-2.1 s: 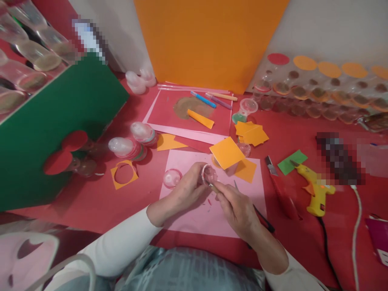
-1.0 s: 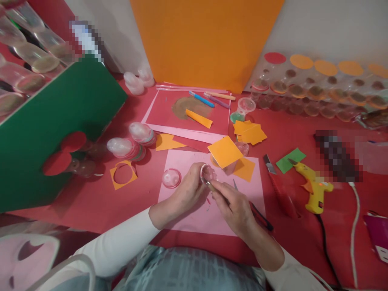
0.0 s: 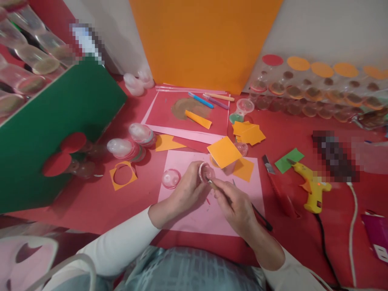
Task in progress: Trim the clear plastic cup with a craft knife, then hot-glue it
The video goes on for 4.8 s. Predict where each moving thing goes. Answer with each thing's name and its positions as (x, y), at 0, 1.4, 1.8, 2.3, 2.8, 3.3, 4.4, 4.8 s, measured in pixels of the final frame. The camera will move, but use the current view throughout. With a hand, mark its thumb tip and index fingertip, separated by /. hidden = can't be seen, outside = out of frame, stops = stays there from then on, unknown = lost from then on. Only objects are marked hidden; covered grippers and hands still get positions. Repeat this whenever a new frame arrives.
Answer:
clear plastic cup with pink rim: (206, 173) (206, 173) (209, 174) (216, 185) (215, 186) stops
craft knife with tan handle: (218, 188) (215, 190) (214, 189) (226, 188) (228, 186) (231, 186) (229, 182) (228, 185)
left hand: (208, 179)/(208, 170) (207, 177)/(207, 169) (214, 181)/(210, 174) (213, 191)/(222, 180) (211, 191)/(219, 181) (211, 190)/(217, 178) stops
right hand: (218, 190)/(207, 180) (215, 192)/(204, 180) (216, 191)/(205, 182) (211, 193)/(222, 199) (216, 191)/(219, 199) (218, 190)/(219, 194) stops

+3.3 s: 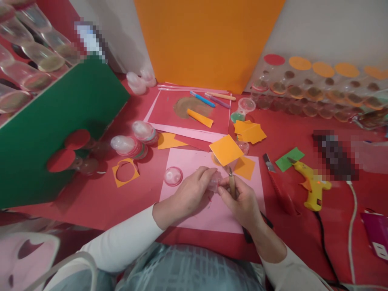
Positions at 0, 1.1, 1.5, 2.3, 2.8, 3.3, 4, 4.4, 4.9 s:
craft knife with tan handle: (232, 184) (231, 179) (229, 182) (230, 182) (231, 182) (234, 180) (233, 181) (233, 178) (239, 178)
left hand: (212, 187)/(219, 176) (211, 189)/(220, 176) (209, 189)/(218, 174) (213, 193)/(223, 178) (215, 193)/(224, 179) (213, 198)/(221, 177) (221, 196)/(217, 177) (219, 191)/(217, 176) (218, 188)/(216, 174)
right hand: (219, 187)/(221, 191) (220, 188)/(224, 191) (217, 186)/(222, 193) (221, 187)/(228, 194) (222, 185)/(227, 193) (224, 184)/(228, 192) (224, 184)/(230, 193) (224, 182)/(223, 186) (221, 183)/(224, 177)

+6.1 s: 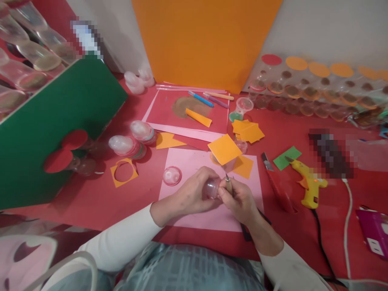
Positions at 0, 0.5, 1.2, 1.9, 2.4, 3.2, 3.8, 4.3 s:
clear plastic cup with pink rim: (212, 188) (211, 187) (213, 190) (212, 190) (213, 188) (215, 191) (212, 180) (215, 183)
craft knife with tan handle: (229, 184) (229, 180) (231, 183) (230, 182) (231, 179) (232, 179) (233, 179) (234, 175)
left hand: (220, 198)/(218, 181) (221, 198)/(215, 178) (224, 203)/(220, 182) (223, 202)/(218, 182) (223, 199)/(219, 180) (224, 201)/(223, 183) (215, 184)/(216, 173) (211, 183)/(220, 180)
right hand: (219, 188)/(233, 198) (218, 184)/(224, 191) (220, 188)/(229, 196) (218, 185)/(225, 195) (220, 184)/(228, 194) (222, 186)/(226, 193) (223, 181)/(222, 186) (220, 181)/(223, 184)

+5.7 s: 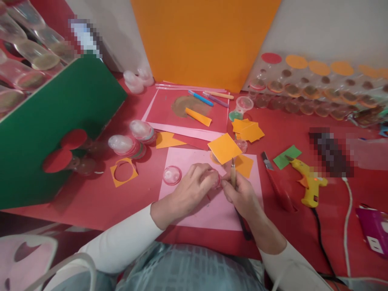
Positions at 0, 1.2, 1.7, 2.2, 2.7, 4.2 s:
clear plastic cup with pink rim: (214, 179) (213, 187) (213, 178) (208, 175) (203, 169) (205, 172)
craft knife with tan handle: (233, 175) (233, 176) (236, 181) (228, 183) (218, 186) (214, 189)
left hand: (213, 184)/(217, 180) (224, 197)/(218, 180) (219, 193)/(212, 169) (216, 182)/(210, 168) (206, 177)/(205, 163) (206, 178)/(206, 166)
right hand: (221, 182)/(224, 184) (221, 183)/(223, 186) (225, 184)/(227, 189) (221, 182)/(223, 190) (218, 187)/(209, 182) (214, 188)/(209, 190)

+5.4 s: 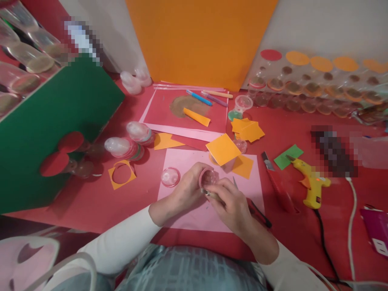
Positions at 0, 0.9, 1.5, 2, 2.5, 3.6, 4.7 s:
clear plastic cup with pink rim: (208, 179) (209, 177) (214, 192) (213, 193) (215, 196) (211, 200) (211, 193)
craft knife with tan handle: (214, 196) (229, 191) (233, 182) (233, 181) (229, 186) (225, 189) (227, 184)
left hand: (212, 188)/(211, 175) (214, 185)/(212, 171) (220, 202)/(219, 184) (220, 201)/(214, 184) (219, 206)/(216, 189) (214, 213)/(224, 174) (216, 203)/(218, 182)
right hand: (211, 191)/(204, 190) (220, 185)/(220, 195) (219, 182)/(225, 190) (220, 183)/(222, 189) (214, 184)/(227, 197) (212, 188)/(226, 199) (214, 188)/(221, 196)

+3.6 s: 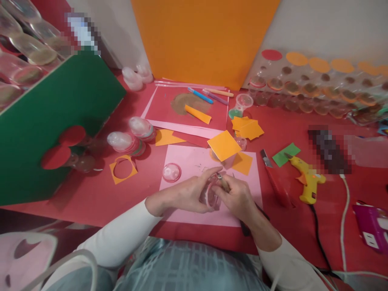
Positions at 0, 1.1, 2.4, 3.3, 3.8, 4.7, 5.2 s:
clear plastic cup with pink rim: (211, 195) (211, 188) (213, 187) (211, 185) (212, 187) (208, 178) (204, 169)
craft knife with tan handle: (224, 184) (227, 179) (227, 177) (229, 177) (227, 177) (231, 180) (222, 175)
left hand: (213, 207)/(224, 170) (216, 197)/(217, 177) (213, 194)/(214, 184) (217, 194)/(214, 179) (215, 195)/(215, 184) (218, 189)/(208, 172) (216, 184)/(205, 164)
right hand: (212, 183)/(226, 193) (214, 183)/(221, 191) (220, 179)/(223, 185) (221, 177)/(220, 183) (222, 180)/(223, 185) (226, 177)/(224, 183) (224, 179)/(217, 164)

